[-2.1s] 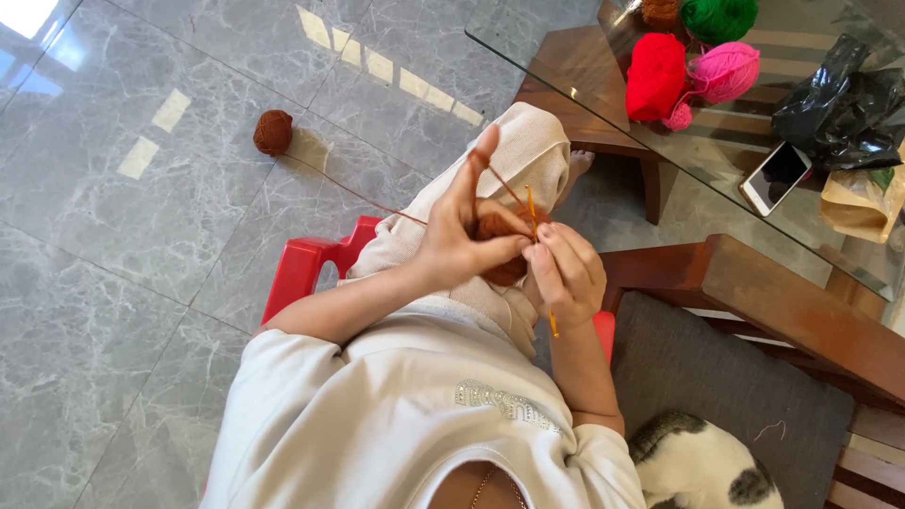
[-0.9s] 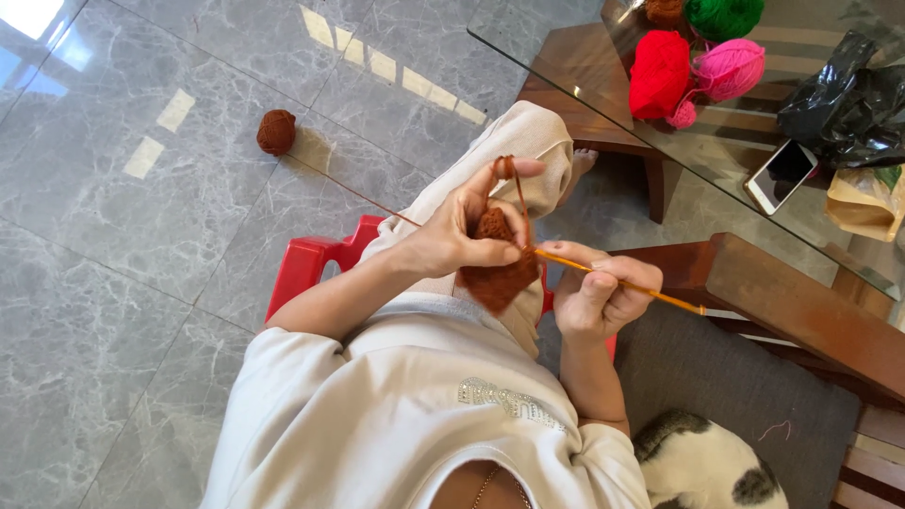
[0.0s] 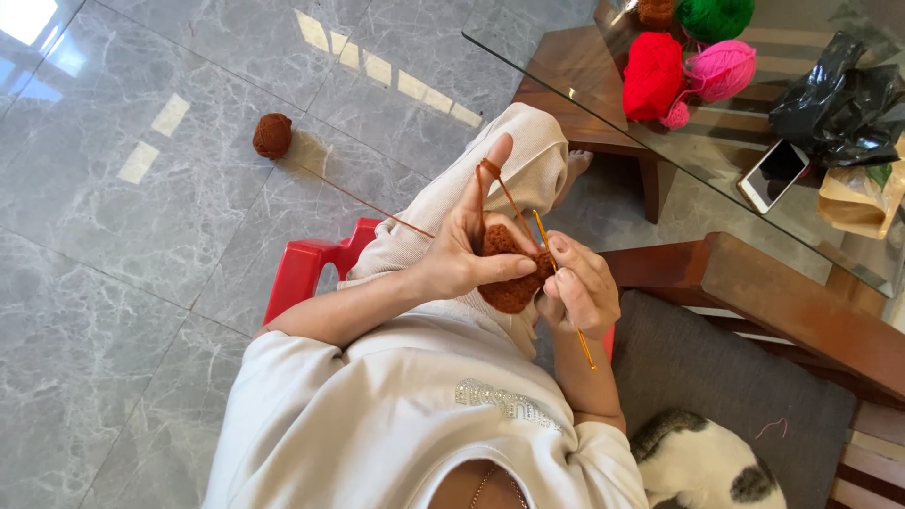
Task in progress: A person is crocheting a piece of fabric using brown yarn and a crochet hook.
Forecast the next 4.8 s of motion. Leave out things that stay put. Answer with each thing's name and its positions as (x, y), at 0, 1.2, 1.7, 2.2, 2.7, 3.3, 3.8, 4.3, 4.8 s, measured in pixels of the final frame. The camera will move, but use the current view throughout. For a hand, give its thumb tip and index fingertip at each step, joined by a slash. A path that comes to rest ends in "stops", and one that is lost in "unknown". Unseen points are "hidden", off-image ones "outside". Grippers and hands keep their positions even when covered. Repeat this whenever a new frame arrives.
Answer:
orange crochet hook: (564, 290) (607, 297) (617, 270) (583, 238) (608, 241) (602, 251) (612, 237) (616, 268) (583, 294)
brown crocheted fabric piece: (511, 274) (499, 266) (481, 277) (518, 262) (531, 272) (527, 270) (528, 270) (521, 270) (528, 252)
left hand: (534, 273)/(499, 147) (520, 265)/(507, 136) (502, 265)/(543, 190) (531, 242)/(512, 139) (525, 262)/(525, 152) (531, 249)/(524, 154) (521, 252)/(529, 162) (518, 248)/(533, 166) (524, 241)/(524, 163)
right hand: (544, 288)/(556, 279) (600, 302)/(594, 285) (621, 272)/(606, 268) (585, 235)/(572, 238) (603, 239)/(594, 238) (601, 251)/(590, 242) (622, 237)/(607, 237) (600, 263)/(596, 260) (564, 278)/(550, 250)

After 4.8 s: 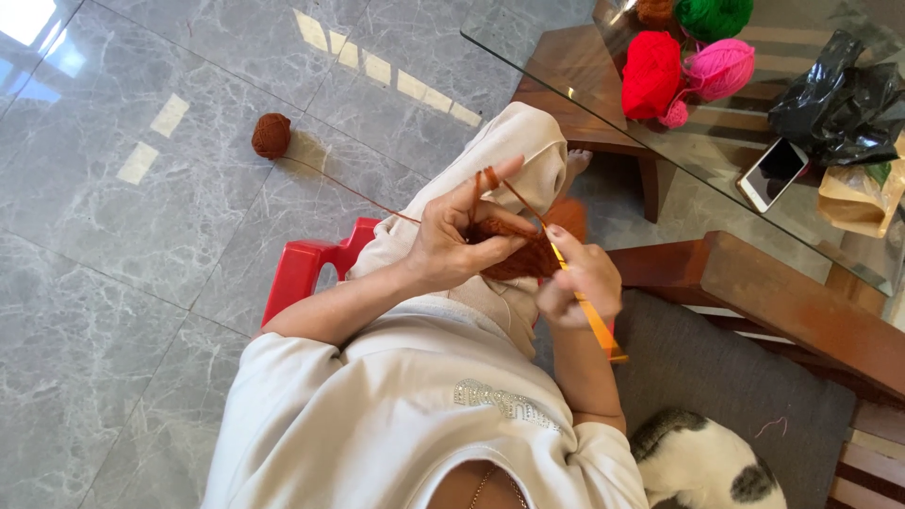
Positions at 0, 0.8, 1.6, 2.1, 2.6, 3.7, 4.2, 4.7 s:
orange crochet hook: (581, 294) (596, 253) (572, 275) (591, 230) (540, 258) (551, 238) (521, 279) (531, 285)
brown crocheted fabric piece: (526, 252) (530, 265) (527, 260) (515, 265) (506, 243) (465, 243) (464, 241) (475, 263)
left hand: (522, 241)/(522, 163) (519, 242)/(504, 143) (536, 259)/(525, 168) (529, 259)/(529, 163) (522, 237)/(488, 143) (476, 238)/(483, 161) (479, 234)/(484, 168) (490, 259)/(506, 195)
right hand: (562, 277)/(549, 250) (576, 248)/(587, 251) (551, 264)/(562, 259) (595, 230)/(589, 231) (527, 237)/(529, 237) (532, 234)/(541, 241) (494, 251)/(492, 237) (507, 272)/(510, 273)

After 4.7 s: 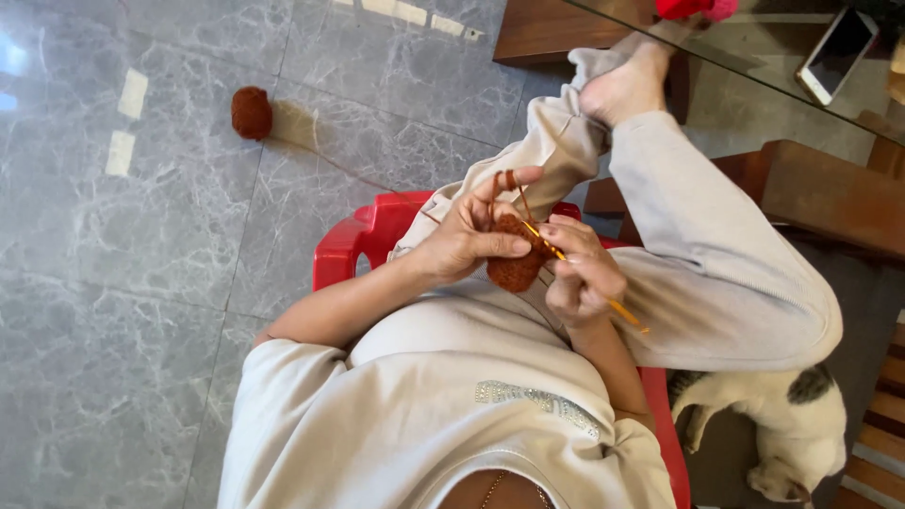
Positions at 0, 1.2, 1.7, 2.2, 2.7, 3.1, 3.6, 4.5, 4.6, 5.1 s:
orange crochet hook: (584, 277) (612, 242) (660, 262) (678, 268) (666, 244) (701, 261) (691, 235) (621, 241) (608, 233) (645, 263)
brown crocheted fabric piece: (515, 256) (570, 232) (567, 243) (562, 250) (574, 267) (628, 315) (631, 303) (559, 238) (558, 234) (554, 247)
left hand: (532, 251)/(536, 171) (587, 214)/(598, 152) (590, 238)/(598, 146) (583, 235)/(610, 184) (591, 253)/(613, 197) (584, 224)/(585, 212) (544, 173)/(550, 147) (589, 218)/(545, 106) (582, 217)/(539, 106) (587, 243)/(564, 110)
right hand: (557, 270)/(557, 263) (589, 219)/(607, 225) (644, 259)/(646, 251) (662, 262)/(659, 262) (658, 244)/(652, 241) (713, 257)/(708, 256) (702, 239)/(688, 242) (595, 225)/(608, 223) (580, 225)/(593, 222) (630, 256)/(632, 248)

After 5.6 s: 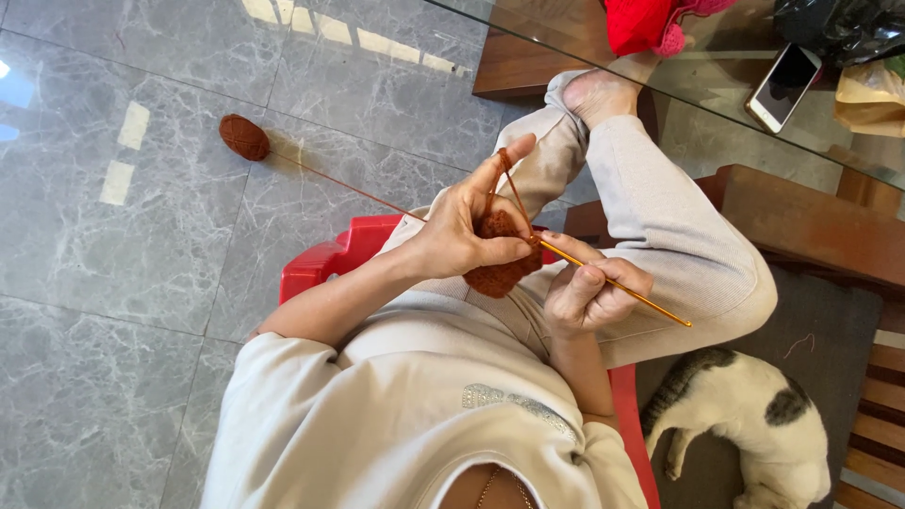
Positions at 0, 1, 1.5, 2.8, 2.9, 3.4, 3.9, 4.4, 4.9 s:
orange crochet hook: (612, 281) (614, 289) (571, 270) (611, 277) (627, 287) (630, 291) (577, 248) (562, 264) (599, 235)
brown crocheted fabric piece: (499, 259) (483, 276) (519, 269) (523, 273) (522, 273) (498, 282) (523, 271) (514, 254) (530, 265)
left hand: (537, 258)/(532, 139) (520, 265)/(559, 178) (544, 271)/(514, 159) (541, 274)/(517, 148) (540, 271)/(519, 148) (523, 270)/(557, 189) (554, 266)/(543, 171) (537, 240)/(526, 159) (537, 253)/(550, 184)
right hand: (601, 279)/(600, 275) (600, 292)/(598, 286) (552, 266)/(560, 258) (599, 279)/(594, 268) (618, 288)/(612, 276) (628, 295)/(620, 288) (578, 249)/(574, 248) (541, 241)/(555, 248) (594, 233)/(600, 231)

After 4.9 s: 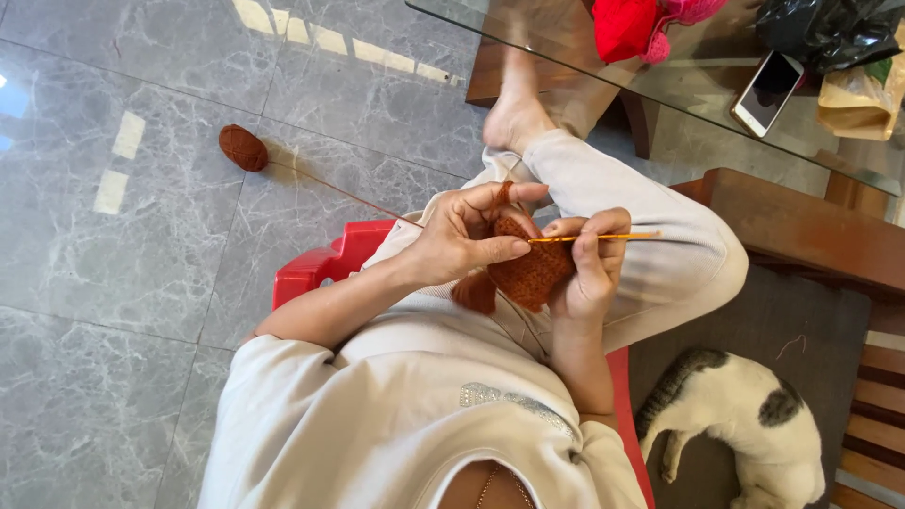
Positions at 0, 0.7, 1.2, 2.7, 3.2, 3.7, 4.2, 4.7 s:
orange crochet hook: (591, 238) (619, 270) (599, 306) (615, 261) (615, 289) (555, 293) (610, 305) (577, 263)
brown crocheted fabric piece: (525, 267) (525, 276) (541, 257) (528, 276) (532, 269) (537, 247) (516, 268) (515, 282)
left hand: (530, 255)/(542, 187) (525, 265)/(546, 210) (535, 247)/(544, 206) (529, 265)/(545, 186) (530, 260)/(545, 191) (542, 272)/(541, 185) (527, 261)/(541, 197) (529, 268)/(539, 221)
right hand: (586, 236)/(592, 234) (591, 259)/(619, 265) (560, 263)/(570, 280) (600, 257)/(617, 258) (579, 271)/(600, 282) (538, 269)/(546, 286) (586, 290)/(601, 296) (562, 259)/(584, 265)

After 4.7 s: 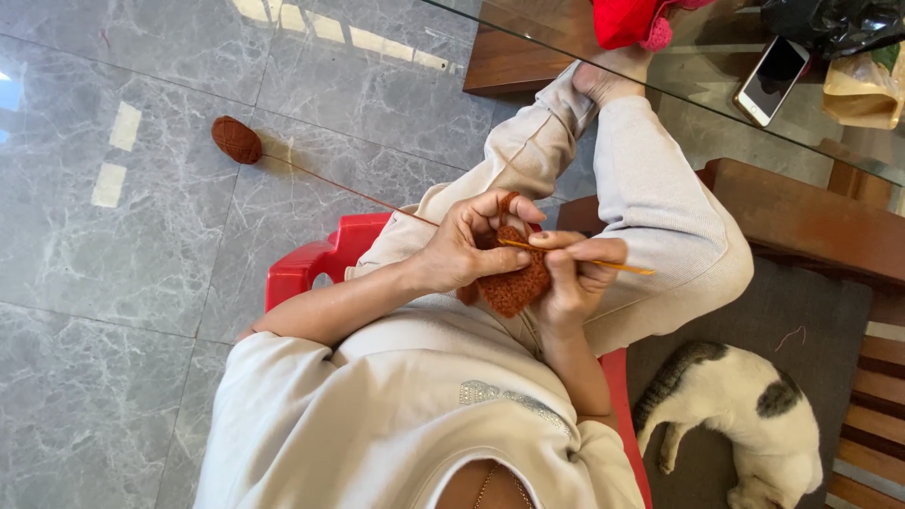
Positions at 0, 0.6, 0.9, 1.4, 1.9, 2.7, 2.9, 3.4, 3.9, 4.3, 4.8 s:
orange crochet hook: (575, 256) (677, 283) (605, 259) (586, 257) (557, 269) (600, 283) (609, 267) (578, 262) (566, 259) (608, 270) (617, 288)
brown crocheted fabric piece: (512, 276) (595, 323) (545, 305) (516, 272) (503, 259) (502, 271) (496, 281) (520, 274) (521, 269) (522, 261) (501, 261)
left hand: (526, 261)/(536, 212) (504, 230)/(470, 240) (500, 210)/(499, 164) (538, 260)/(513, 140) (534, 256)/(514, 150) (518, 248)/(539, 167) (518, 259)/(546, 183) (544, 268)/(543, 180) (550, 263)/(553, 185) (542, 259)/(552, 184) (516, 267)/(556, 225)
right hand: (560, 251)/(583, 257) (681, 287)/(681, 276) (597, 257)/(612, 255) (564, 252)/(584, 258) (531, 256)/(546, 258) (579, 271)/(587, 275) (593, 264)/(597, 266) (563, 252)/(571, 252) (553, 262)/(563, 258) (596, 270)/(593, 260) (608, 289)/(602, 277)

